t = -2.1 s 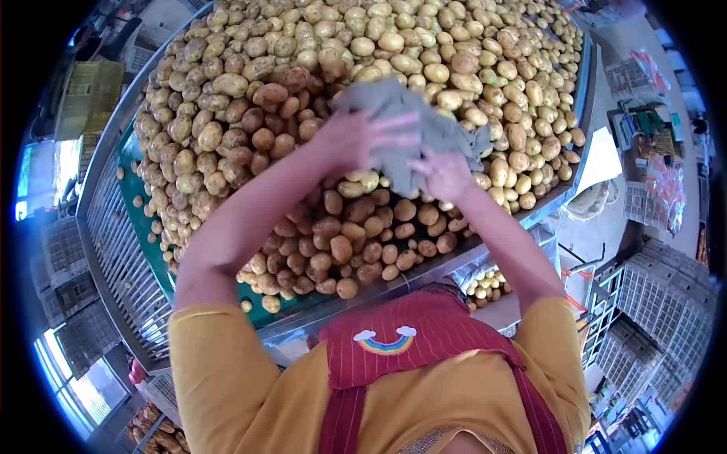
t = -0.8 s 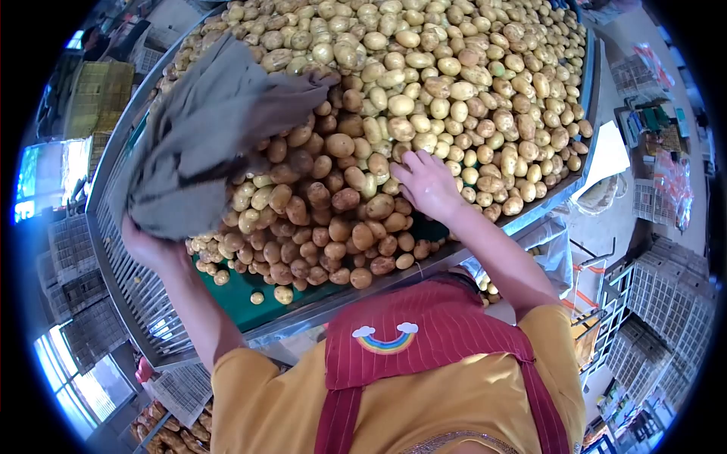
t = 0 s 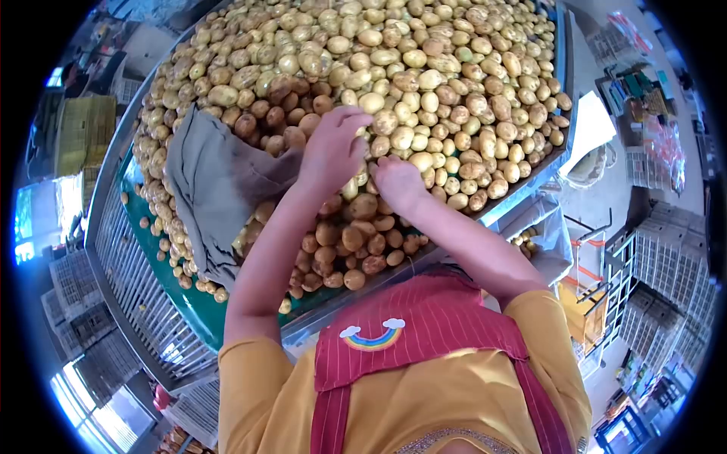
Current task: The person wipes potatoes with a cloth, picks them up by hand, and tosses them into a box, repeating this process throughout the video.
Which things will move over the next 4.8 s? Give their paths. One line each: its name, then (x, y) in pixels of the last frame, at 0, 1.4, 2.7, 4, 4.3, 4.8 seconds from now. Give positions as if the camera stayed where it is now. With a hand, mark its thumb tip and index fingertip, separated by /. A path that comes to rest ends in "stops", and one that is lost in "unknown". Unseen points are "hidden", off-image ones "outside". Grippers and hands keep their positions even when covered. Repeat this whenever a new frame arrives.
handful of small potatoes: hidden hidden (458, 199) (442, 192) (447, 197) (443, 205)
left hand: (359, 138)/(370, 119) (370, 153)/(370, 132) (405, 170)/(412, 140) (301, 125)/(300, 115) (297, 125)/(298, 123) (299, 123)/(293, 123)
right hand: (383, 180)/(378, 174) (420, 156)/(417, 160) (459, 178)/(449, 182) (451, 156)/(449, 181) (461, 165)/(444, 180) (459, 177)/(421, 171)

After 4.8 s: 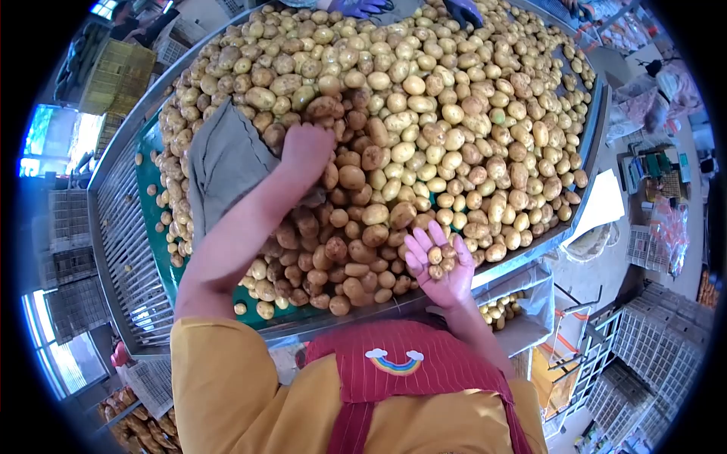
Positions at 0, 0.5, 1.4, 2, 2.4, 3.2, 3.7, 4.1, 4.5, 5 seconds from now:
handful of small potatoes: (441, 260) (434, 258) (454, 276) (518, 318) (579, 340) hidden hidden hidden hidden hidden
handful of small potatoes: hidden hidden hidden hidden hidden hidden hidden hidden (479, 262) (450, 260)
left hand: (325, 145)/(320, 144) (372, 235)/(379, 201) (433, 289)/(446, 255) (462, 268)/(485, 249) (431, 253)/(450, 237) (428, 224)/(438, 201) (397, 275)/(401, 268) (391, 250)/(393, 238) (401, 220)/(413, 193) (383, 189)/(392, 174)
right hand: (463, 238)/(429, 223) (452, 238)/(436, 240) (484, 260)/(455, 239) (532, 309)/(529, 307) (584, 347)/(578, 339) (455, 207)/(459, 189) (452, 250)/(456, 242) (421, 221)/(422, 212) (490, 245)/(478, 250) (451, 246)/(446, 245)

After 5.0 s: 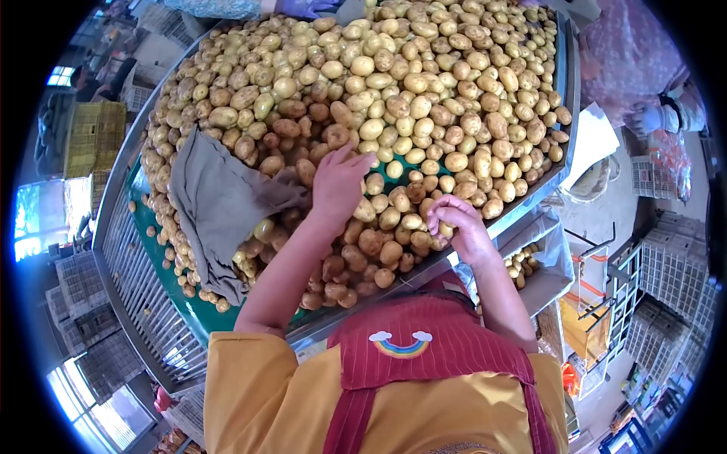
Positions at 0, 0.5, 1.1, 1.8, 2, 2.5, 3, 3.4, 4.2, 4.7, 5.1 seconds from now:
handful of small potatoes: (442, 225) (447, 208) (453, 186) (447, 210) (419, 220) (453, 217) (470, 221) (467, 231) (481, 227) (486, 170) (467, 130)
left hand: (359, 172)/(365, 154) (375, 169)/(363, 166) (372, 155)/(370, 149) (377, 182)/(380, 163) (404, 237)/(419, 202) (426, 129)/(449, 101) (421, 59)/(417, 30) (403, 184)/(408, 144) (404, 121)/(419, 99) (417, 123)/(425, 100) (422, 121)/(433, 106)
right hand: (439, 211)/(434, 210) (403, 169)/(410, 168) (468, 173)/(438, 160) (458, 188)/(424, 173) (441, 201)/(409, 183) (480, 201)/(449, 195) (503, 208)/(475, 193) (497, 214)/(472, 204) (508, 214)/(487, 206) (509, 150)/(483, 144) (466, 100)/(455, 106)

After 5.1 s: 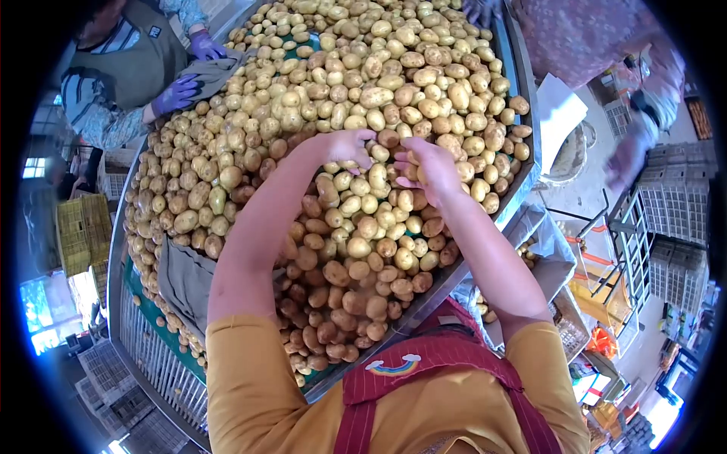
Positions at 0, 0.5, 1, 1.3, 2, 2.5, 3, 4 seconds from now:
handful of small potatoes: (416, 168) (390, 164) (378, 154) (495, 208) (604, 257) hidden hidden hidden
left hand: (370, 169)/(379, 146) (373, 164)/(383, 149) (376, 153)/(385, 140) (495, 210)/(501, 197) (616, 256)/(615, 252) (375, 252)/(379, 242) (348, 245)/(348, 223) (336, 160)/(338, 147)
right hand: (406, 138)/(398, 144) (382, 145)/(377, 148) (380, 140)/(374, 137) (510, 199)/(499, 187) (620, 292)/(615, 287) (538, 308)/(536, 307) (397, 218)/(371, 197) (386, 121)/(371, 113)

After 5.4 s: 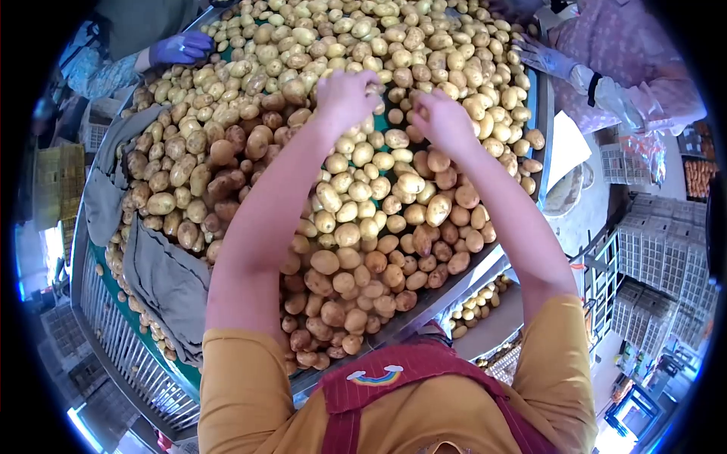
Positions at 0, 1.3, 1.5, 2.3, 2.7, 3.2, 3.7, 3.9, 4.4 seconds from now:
handful of small potatoes: hidden hidden hidden hidden hidden (459, 166) (509, 223) (547, 265) hidden
left hand: (373, 95)/(375, 85) (393, 119)/(398, 115) (393, 124)/(399, 121) (357, 64)/(356, 60) (359, 76)/(359, 72) (448, 142)/(444, 126) (514, 198)/(520, 185) (494, 232)/(492, 212) (402, 256)/(407, 228)
right hand: (415, 115)/(417, 106) (435, 167)/(425, 157) (442, 125)/(433, 117) (444, 101)/(442, 102) (435, 108)/(435, 104) (476, 160)/(467, 139) (532, 228)/(530, 203) (564, 273)/(567, 253) (588, 288)/(579, 278)

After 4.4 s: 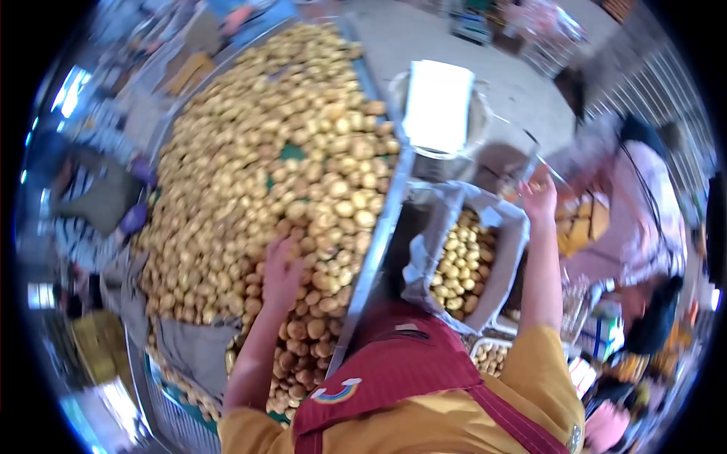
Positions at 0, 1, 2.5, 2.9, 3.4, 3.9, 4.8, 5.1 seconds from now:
handful of small potatoes: hidden hidden (274, 151) (325, 193) (417, 261) (475, 305) hidden hidden
left hand: (299, 260)/(293, 240) (251, 153)/(252, 136) (262, 157)/(267, 151) (273, 150)/(266, 148) (408, 266)/(418, 246) (334, 270)/(331, 239) (279, 166)/(279, 148) (277, 162)/(269, 144)
right hand: (547, 176)/(535, 176) (297, 112)/(286, 100) (272, 147)/(268, 145) (325, 180)/(314, 182) (409, 256)/(402, 258) (485, 286)/(476, 282) (315, 195)/(316, 190) (364, 130)/(365, 120)

